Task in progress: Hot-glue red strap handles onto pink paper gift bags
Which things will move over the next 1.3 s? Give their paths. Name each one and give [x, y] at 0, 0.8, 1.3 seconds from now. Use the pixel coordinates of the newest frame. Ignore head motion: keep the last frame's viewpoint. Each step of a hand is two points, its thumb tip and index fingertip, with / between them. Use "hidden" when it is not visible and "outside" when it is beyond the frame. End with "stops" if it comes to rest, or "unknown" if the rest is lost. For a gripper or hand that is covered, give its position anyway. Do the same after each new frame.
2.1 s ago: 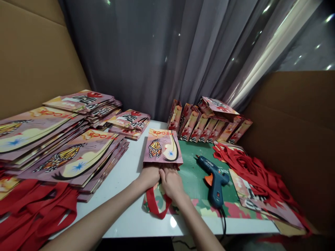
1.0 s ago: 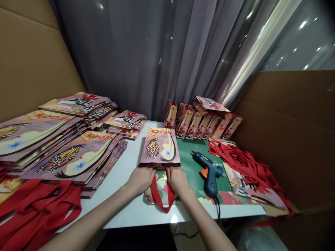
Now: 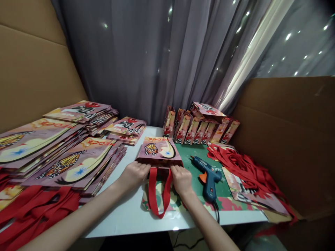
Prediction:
left hand: [146, 169]/[146, 172] [153, 168]/[158, 167] [158, 173]/[158, 176]
right hand: [173, 171]/[170, 171] [170, 171]/[166, 168] [164, 177]/[162, 177]

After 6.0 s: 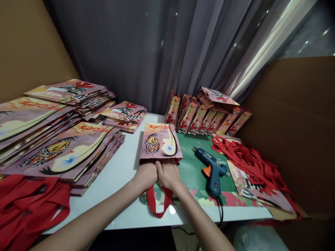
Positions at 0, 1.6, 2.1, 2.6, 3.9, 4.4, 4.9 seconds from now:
pink paper gift bag: [161, 143] [156, 146] [164, 139] [159, 144] [156, 140] [156, 139] [154, 133]
red strap handle: hidden hidden hidden hidden [178, 170] [191, 173] [183, 171]
right hand: [156, 162]/[159, 163] [162, 160]/[160, 155] [171, 153]/[167, 149] [230, 155]/[231, 154] [190, 167]/[190, 169] [160, 167]/[160, 162] [155, 166]/[154, 167]

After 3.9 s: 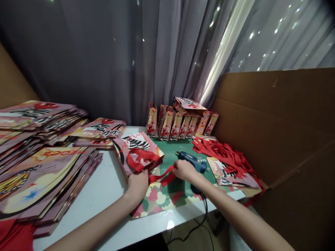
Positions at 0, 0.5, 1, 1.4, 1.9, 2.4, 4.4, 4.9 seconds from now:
pink paper gift bag: [138, 153] [138, 152] [135, 146] [135, 144] [136, 144] [138, 144] [133, 142] [135, 143]
red strap handle: [163, 177] [176, 177] [168, 176] [168, 176] [169, 176] [169, 176] [159, 193] [161, 189]
left hand: [141, 176]/[144, 174] [138, 175]/[142, 172] [137, 169]/[136, 168] [135, 168]/[140, 161] [134, 169]/[138, 165] [138, 171]/[140, 170] [137, 169]/[141, 162] [143, 165]/[143, 157]
right hand: [173, 171]/[174, 172] [145, 178]/[145, 174] [139, 178]/[138, 180] [139, 172]/[141, 176] [140, 171]/[142, 174] [141, 170]/[144, 172] [151, 164]/[157, 171] [153, 163]/[157, 170]

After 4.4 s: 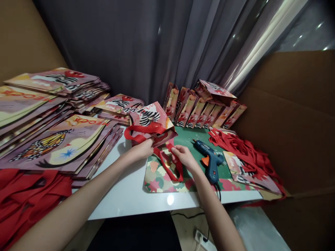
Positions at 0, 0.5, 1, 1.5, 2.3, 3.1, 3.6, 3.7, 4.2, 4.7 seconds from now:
pink paper gift bag: [152, 122] [153, 123] [153, 122] [154, 123] [156, 124] [157, 125] [157, 125] [158, 125] [158, 129] [159, 132]
red strap handle: [174, 174] [176, 170] [177, 171] [177, 171] [176, 175] [175, 177] [177, 178] [177, 179] [179, 182] [183, 189]
left hand: [154, 148]/[157, 142] [159, 146]/[159, 138] [160, 145]/[159, 138] [160, 145]/[159, 138] [161, 147]/[160, 140] [161, 148]/[161, 143] stops
right hand: [170, 147]/[173, 154] [171, 146]/[174, 153] [172, 146]/[175, 153] [172, 146]/[174, 152] [174, 143]/[173, 147] [171, 143]/[175, 147] [171, 143]/[175, 148] [172, 143]/[175, 147] [174, 147]/[175, 149] [175, 141]/[172, 133]

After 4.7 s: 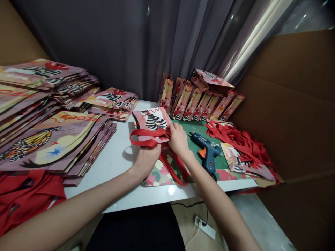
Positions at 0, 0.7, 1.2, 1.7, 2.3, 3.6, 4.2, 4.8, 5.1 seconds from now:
red strap handle: [179, 180] [179, 180] [179, 180] [174, 181] [172, 183] [166, 171] [175, 185] stops
blue hot glue gun: [209, 150] [209, 150] [209, 150] [209, 150] [209, 150] [209, 150] [208, 147] [222, 148] [230, 158]
right hand: [171, 135]/[167, 127] [174, 130]/[169, 127] [176, 142]/[176, 140] [157, 152]/[153, 151] [155, 147]/[154, 147] [167, 173]/[161, 175] [204, 153]/[213, 156] [216, 157]/[211, 153] [220, 175]/[214, 164]

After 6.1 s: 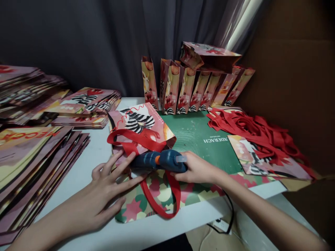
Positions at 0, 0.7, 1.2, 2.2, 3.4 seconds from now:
blue hot glue gun: [161, 160] [161, 161] [172, 155] [182, 154] [176, 159]
left hand: [121, 193]/[143, 178] [121, 194]/[143, 178] [122, 195]/[144, 179] [118, 201]/[147, 178] [119, 200]/[147, 179]
right hand: [177, 177]/[179, 172] [175, 176]/[177, 172] [186, 171]/[184, 169] [201, 166]/[197, 165] [188, 181]/[186, 177]

